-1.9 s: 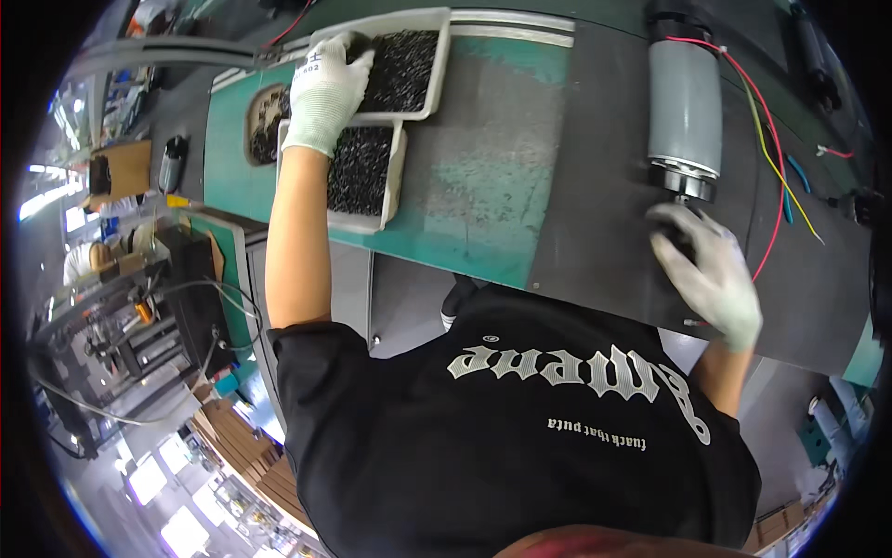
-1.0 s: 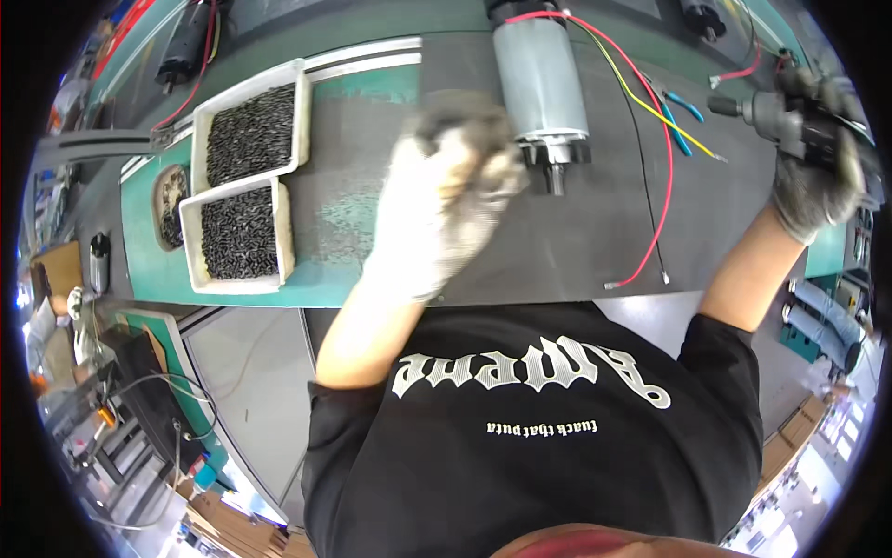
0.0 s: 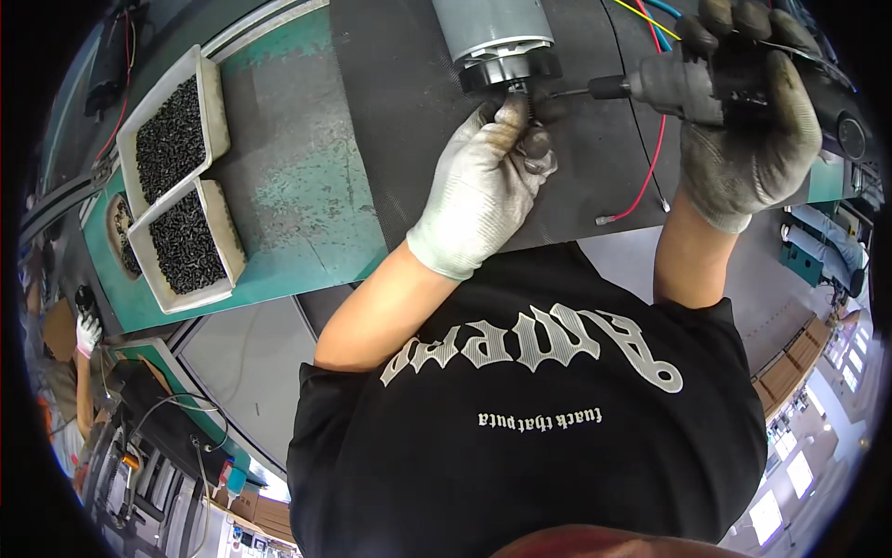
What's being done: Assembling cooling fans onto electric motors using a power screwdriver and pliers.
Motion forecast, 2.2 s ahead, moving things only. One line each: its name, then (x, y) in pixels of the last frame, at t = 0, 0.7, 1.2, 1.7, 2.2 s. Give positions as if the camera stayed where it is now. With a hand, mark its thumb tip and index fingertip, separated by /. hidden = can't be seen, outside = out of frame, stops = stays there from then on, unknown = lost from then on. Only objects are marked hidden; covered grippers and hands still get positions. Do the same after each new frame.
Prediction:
grey electric motor with black fan: (495, 28) (516, 41) (524, 39) outside outside
power screwdriver: (725, 86) (689, 83) (654, 73) (689, 51) (715, 82)
left hand: (508, 103)/(520, 98) (533, 109)/(537, 103) (544, 104)/(539, 99) (450, 142)/(449, 137) (174, 224)/(164, 224)

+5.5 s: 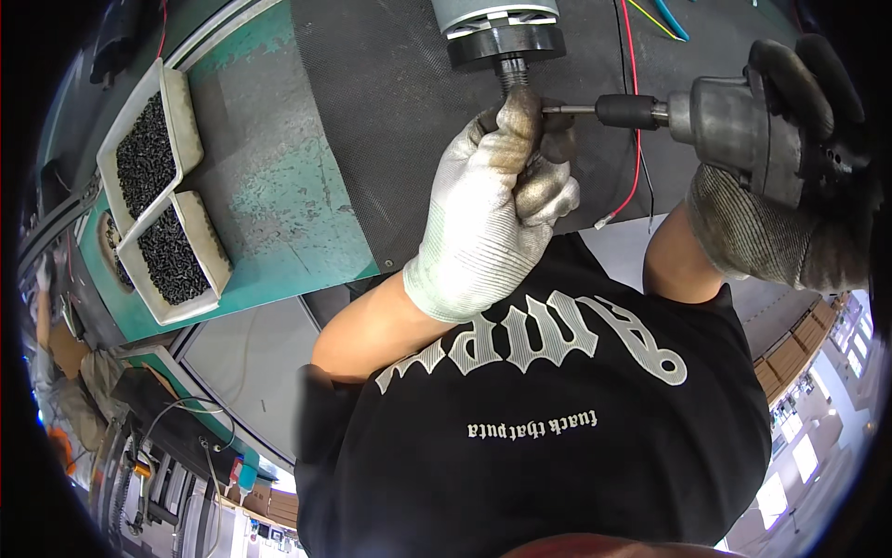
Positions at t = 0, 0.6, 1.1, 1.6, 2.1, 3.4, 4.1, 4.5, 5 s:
grey electric motor with black fan: (499, 20) (499, 20) (491, 12) (493, 12) outside outside stops
power screwdriver: hidden (735, 117) (703, 53) (681, 53) (806, 64) hidden hidden hidden hidden
blue-handled pliers: (666, 17) (666, 17) (666, 17) (666, 17) (666, 17) outside (653, 69) (597, 52) (603, 51)
left hand: (513, 106)/(544, 111) (521, 117)/(547, 128) (501, 90)/(514, 91) (513, 78)/(530, 101) (496, 107)/(468, 93) (96, 258)/(97, 249) (420, 59)/outside (407, 51)/outside (411, 53)/(386, 7)

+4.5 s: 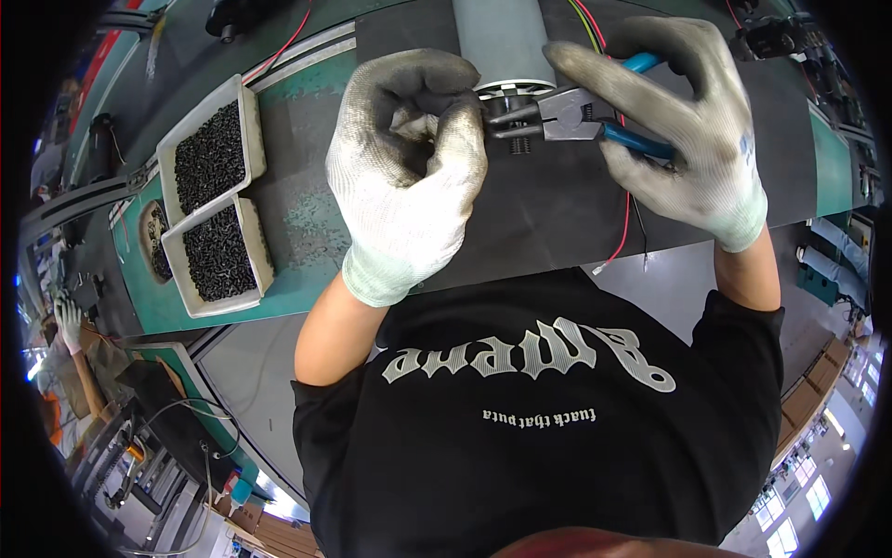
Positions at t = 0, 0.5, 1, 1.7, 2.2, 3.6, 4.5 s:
grey electric motor with black fan: (503, 45) (503, 45) (503, 39) (601, 125) (567, 143) outside outside
grey electric motor with black fan: (237, 14) (237, 14) (237, 14) (237, 14) (237, 14) outside (466, 34)
blue-handled pliers: (583, 116) (589, 115) outside (769, 134) (712, 41) hidden (651, 35)
left hand: (463, 111)/(446, 70) (464, 113)/(450, 79) outside (635, 244)/(650, 26) (619, 248)/(620, 92) (384, 316)/(372, 284) (203, 150)/(191, 129)
right hand: (634, 146)/(574, 47) (637, 142)/(576, 48) outside (782, 148)/(739, 54) (691, 48)/outside outside (804, 87)/(809, 82)

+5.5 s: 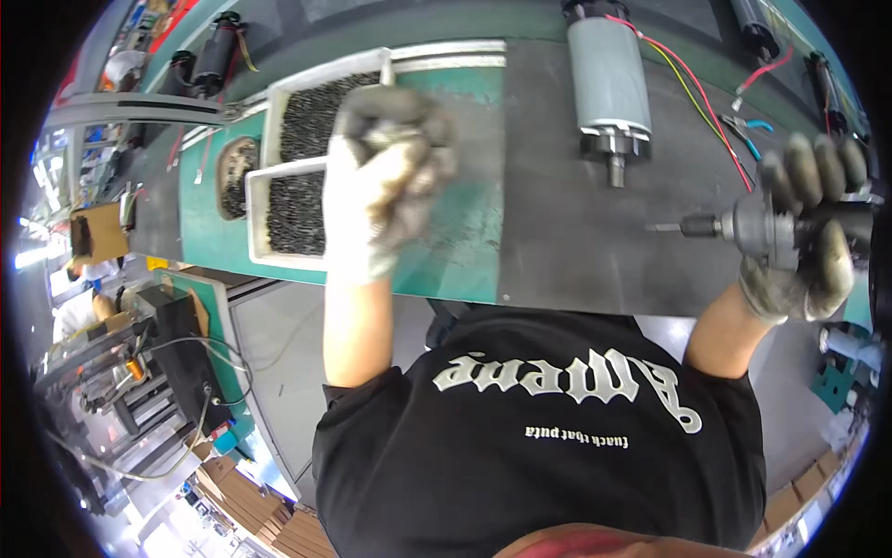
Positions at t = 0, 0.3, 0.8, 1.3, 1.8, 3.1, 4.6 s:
grey electric motor with black fan: (608, 84) (608, 84) (608, 84) (608, 84) (608, 117) (597, 90) (605, 103)
power screwdriver: (780, 230) (824, 200) (806, 223) (755, 224) (736, 163) (770, 172) (763, 196)
left hand: (407, 141)/(404, 101) (561, 155)/(595, 141) (605, 175)/(617, 167) (635, 209)/(639, 237) (592, 172)/(612, 172) (617, 192)/(599, 182) (277, 207)/(264, 192)
right hand: (832, 265)/(837, 158) (829, 217)/(830, 138) (824, 228)/(820, 153) (800, 233)/(796, 160) (769, 135)/(789, 97) (804, 156)/(801, 123) (789, 181)/(783, 156)

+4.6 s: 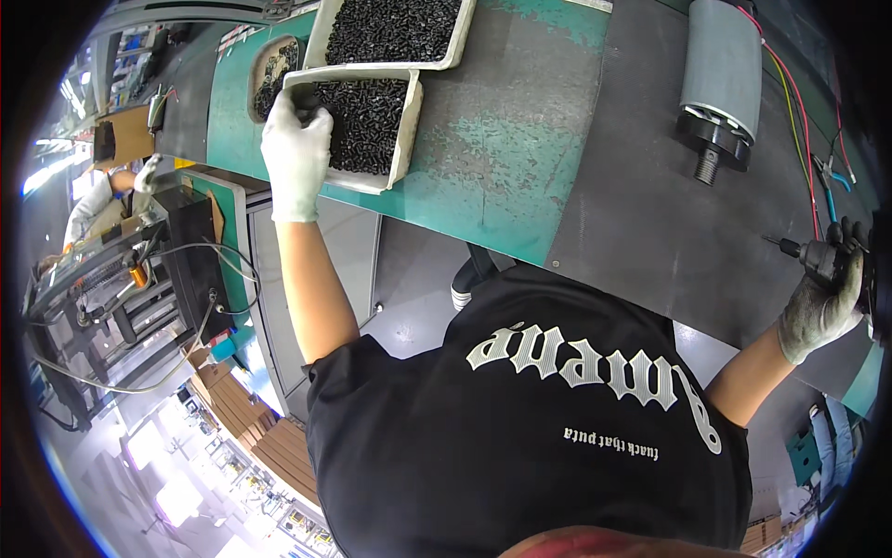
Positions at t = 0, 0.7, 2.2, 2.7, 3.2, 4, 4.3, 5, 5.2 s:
grey electric motor with black fan: (722, 77) (722, 77) (726, 108) (709, 88) (723, 67) stops
power screwdriver: (829, 261) (862, 330) (835, 198) hidden hidden hidden hidden hidden hidden
blue-handled pliers: (831, 181) (831, 181) (831, 181) (831, 181) (831, 181) (856, 214) (856, 220) (871, 259) hidden
left hand: (319, 109)/(306, 92) (723, 191)/(746, 211) (715, 167)/(718, 195) (681, 184)/(664, 159) (287, 100)/(286, 100) (273, 60)/(267, 58) (256, 65)/(253, 65) (723, 77)/(721, 45) (772, 131)/(764, 93)

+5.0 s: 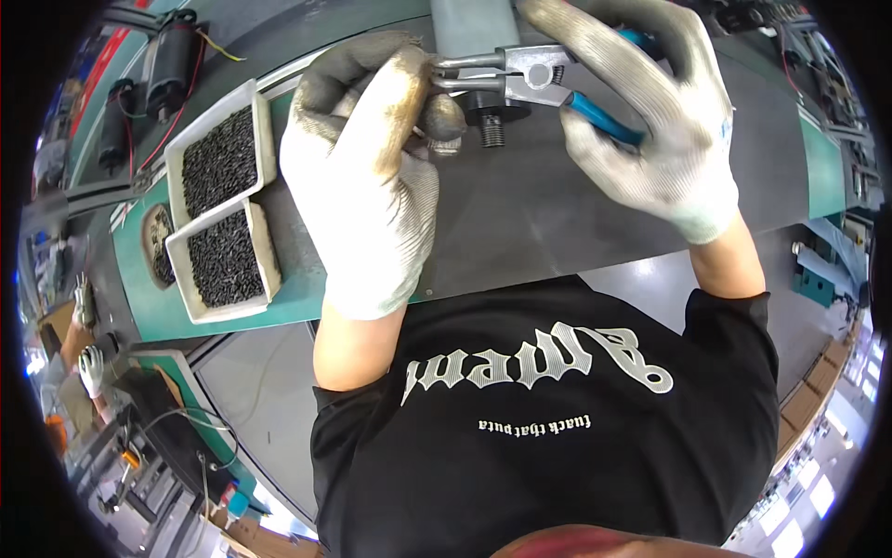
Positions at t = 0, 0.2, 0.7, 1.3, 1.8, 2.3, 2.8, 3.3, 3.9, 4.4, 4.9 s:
grey electric motor with black fan: (477, 35) (477, 35) (477, 35) (483, 44) (574, 85) (526, 86) outside outside stops
grey electric motor with black fan: (170, 63) (170, 63) (170, 63) (170, 63) (170, 63) (170, 63) (170, 63) (170, 63) (168, 57) (206, 30) (504, 79)
blue-handled pliers: (551, 78) (611, 105) (602, 96) outside (722, 98) outside hidden hidden (628, 35) stops
left hand: (399, 73)/(398, 44) (464, 75)/(450, 48) (458, 78)/(434, 51) outside (608, 204)/outside (583, 228)/(554, 69) (624, 172)/(618, 18) (364, 278)/(353, 278) (366, 270)/(353, 273) (352, 269)/(340, 273) (310, 255)/(287, 241)
right hand: (601, 102)/(560, 9) (650, 134)/(600, 16) (640, 115)/(592, 23) outside (802, 164)/(771, 69) (760, 63)/(742, 2) (555, 61)/(562, 22) outside (176, 97)/(195, 87) (249, 5)/outside (521, 205)/(540, 214)

